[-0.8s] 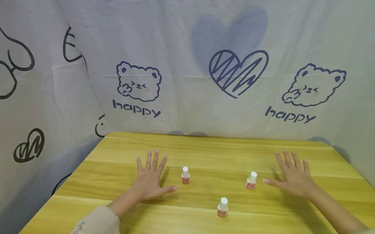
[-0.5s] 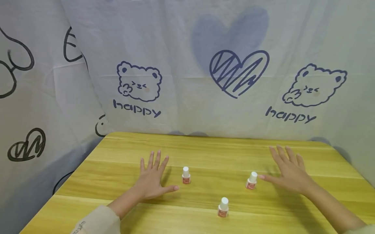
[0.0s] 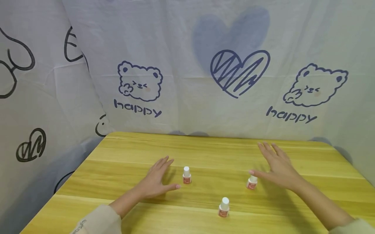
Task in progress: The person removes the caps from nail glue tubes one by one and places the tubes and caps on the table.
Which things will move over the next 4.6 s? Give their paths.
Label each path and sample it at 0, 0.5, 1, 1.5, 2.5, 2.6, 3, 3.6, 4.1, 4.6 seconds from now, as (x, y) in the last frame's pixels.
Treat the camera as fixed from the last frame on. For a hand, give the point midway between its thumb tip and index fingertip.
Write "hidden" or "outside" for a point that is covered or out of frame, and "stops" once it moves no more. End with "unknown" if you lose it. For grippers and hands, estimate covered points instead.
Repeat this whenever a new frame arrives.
left hand: (176, 169) (179, 171) (183, 174) (186, 174) stops
right hand: (249, 154) (238, 154) (223, 157) (211, 158) (193, 159) (192, 159) (187, 159) (186, 165) (183, 168) (183, 166)

